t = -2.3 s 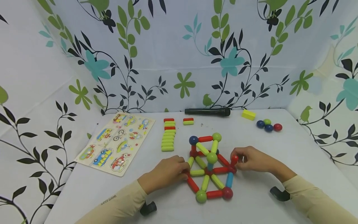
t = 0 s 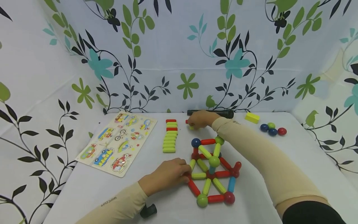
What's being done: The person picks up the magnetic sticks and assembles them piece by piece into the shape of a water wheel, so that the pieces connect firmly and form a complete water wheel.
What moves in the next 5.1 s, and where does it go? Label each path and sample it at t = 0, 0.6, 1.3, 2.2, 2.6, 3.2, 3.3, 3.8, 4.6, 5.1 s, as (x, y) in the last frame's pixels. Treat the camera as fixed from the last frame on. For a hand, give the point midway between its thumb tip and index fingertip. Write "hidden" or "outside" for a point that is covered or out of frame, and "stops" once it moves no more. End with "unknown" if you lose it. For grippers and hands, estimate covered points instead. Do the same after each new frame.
lime green magnetic stick: (191, 127) (208, 115) (228, 160) stops
red magnetic ball: (282, 131) (282, 131) (282, 131) (283, 132) (283, 132) (263, 134) (255, 142) (242, 158) stops
right hand: (191, 129) (204, 119) (223, 164) (271, 126) (279, 131) (258, 135) (251, 143) (236, 161) (231, 159) (230, 158)

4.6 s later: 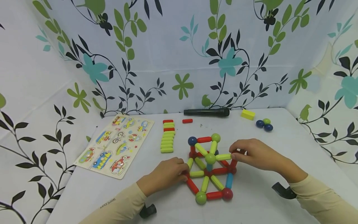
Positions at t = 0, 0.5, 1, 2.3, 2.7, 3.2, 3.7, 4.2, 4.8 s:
magnetic water wheel assembly: (210, 169) (210, 169) (210, 173) (211, 180) stops
red magnetic ball: (235, 155) (235, 155) (233, 153) (228, 155) stops
red magnetic stick: (187, 121) (187, 121) (187, 121) (187, 121) (189, 123) (195, 124) (214, 140) (214, 150) (214, 150)
left hand: (185, 177) (185, 178) (187, 189) (192, 206) stops
right hand: (226, 156) (226, 155) (225, 153) (184, 124) (187, 125) (194, 126) (210, 140) (210, 151) (208, 151)

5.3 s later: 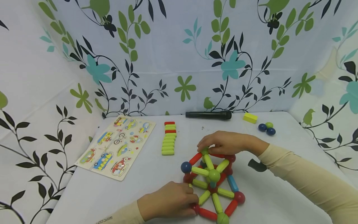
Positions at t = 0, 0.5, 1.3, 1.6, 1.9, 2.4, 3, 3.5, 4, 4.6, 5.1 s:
magnetic water wheel assembly: (213, 183) (217, 176) (222, 175) stops
lime green magnetic stick: (223, 166) (224, 157) (233, 159) stops
red magnetic ball: (230, 158) (246, 174) (251, 182) stops
red magnetic stick: (218, 155) (238, 161) (247, 167) stops
lime green magnetic stick: (168, 153) (168, 153) (170, 153) (170, 154) (180, 155) (196, 156) stops
lime green magnetic stick: (168, 149) (168, 149) (168, 149) (168, 149) (168, 149) (168, 149) (168, 149) (169, 149) (172, 150) (209, 156) (211, 157)
left hand: (192, 208) (183, 175) (166, 154) (166, 155) (177, 156) (194, 158) (193, 155) (164, 149) (168, 151) (203, 155) (203, 158)
right hand: (200, 152) (224, 150) (237, 153) (236, 154) (237, 155) (236, 155) (236, 154) (236, 154) (236, 154) (235, 154) (238, 149)

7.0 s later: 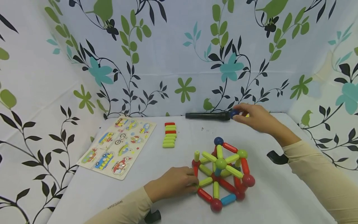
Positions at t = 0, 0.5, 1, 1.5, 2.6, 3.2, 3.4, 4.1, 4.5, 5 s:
red magnetic ball: (249, 181) (249, 181) (249, 181) (249, 181) (249, 181) (249, 181) (246, 177) stops
red magnetic stick: (245, 167) (245, 167) (245, 167) (245, 167) (245, 167) (245, 167) (242, 163) (239, 162) stops
dark blue magnetic ball: (234, 114) (198, 147) (198, 149) (198, 149) (198, 149) (198, 149) (195, 150) (192, 152) stops
lime green magnetic stick: (168, 146) (168, 146) (168, 146) (168, 146) (170, 146) (184, 141) (190, 137) (201, 144) (202, 146) (202, 146)
left hand: (194, 188) (194, 188) (194, 188) (194, 188) (164, 147) (180, 143) (186, 138) (196, 142) (199, 145) (192, 145)
right hand: (229, 115) (194, 149) (198, 143) (222, 134) (239, 151) (234, 151) (232, 150) (229, 148) stops

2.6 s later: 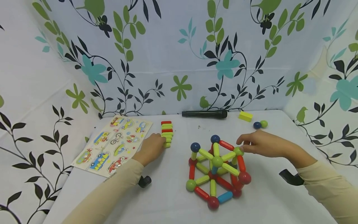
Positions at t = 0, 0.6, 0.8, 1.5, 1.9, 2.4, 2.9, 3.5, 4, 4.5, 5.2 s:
magnetic water wheel assembly: (217, 172) (217, 172) (215, 172) (214, 172) (214, 172) (214, 172) (214, 171) (213, 172) (209, 164) (208, 162) (207, 164)
lime green magnetic stick: (228, 156) (228, 156) (225, 155) (223, 154) (223, 154) (223, 154) (223, 154) (223, 154) (222, 154) (220, 159) (213, 166)
red magnetic ball: (245, 178) (245, 178) (243, 175) (241, 173) (241, 173) (241, 173) (241, 173) (241, 173) (230, 178) (210, 180) (191, 174)
red magnetic stick: (241, 164) (241, 164) (238, 162) (236, 160) (236, 160) (236, 160) (236, 160) (236, 160) (232, 165) (222, 172) (206, 177)
lime green magnetic stick: (194, 156) (194, 156) (191, 157) (188, 159) (188, 159) (188, 159) (188, 159) (188, 159) (192, 146) (205, 139) hidden
lime green magnetic stick: (206, 154) (206, 154) (203, 155) (201, 156) (201, 156) (201, 156) (201, 156) (201, 156) (200, 147) (207, 142) (213, 145)
dark blue magnetic ball: (195, 147) (195, 147) (192, 149) (189, 151) (189, 151) (189, 151) (189, 151) (189, 151) (192, 139) (207, 133) (219, 138)
lime green magnetic stick: (167, 145) (180, 140) (186, 136) (197, 142) (199, 145) (198, 145) (198, 145) (198, 145) (204, 138) (218, 138) (225, 147)
left hand: (161, 146) (176, 142) (183, 137) (193, 141) (195, 144) (189, 144) (201, 194) (209, 208) (196, 196) (182, 176) (175, 158)
right hand: (235, 149) (230, 149) (228, 148) (225, 147) (225, 146) (225, 146) (225, 146) (225, 149) (228, 154) (230, 165) (223, 179)

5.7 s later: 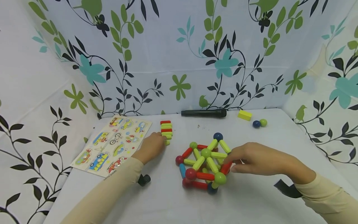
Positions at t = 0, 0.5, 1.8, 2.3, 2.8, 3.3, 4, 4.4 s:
lime green magnetic stick: (167, 142) (175, 149) (180, 154) stops
lime green magnetic stick: (167, 137) (167, 137) (167, 137) (167, 137) (172, 138) (195, 152) stops
left hand: (162, 143) (173, 149) (168, 145) (162, 138) (168, 139) (189, 152) (183, 160) (181, 180)
right hand: (223, 168) (224, 164) (225, 162) (226, 162) (228, 159) (229, 157) (256, 120) (257, 120)

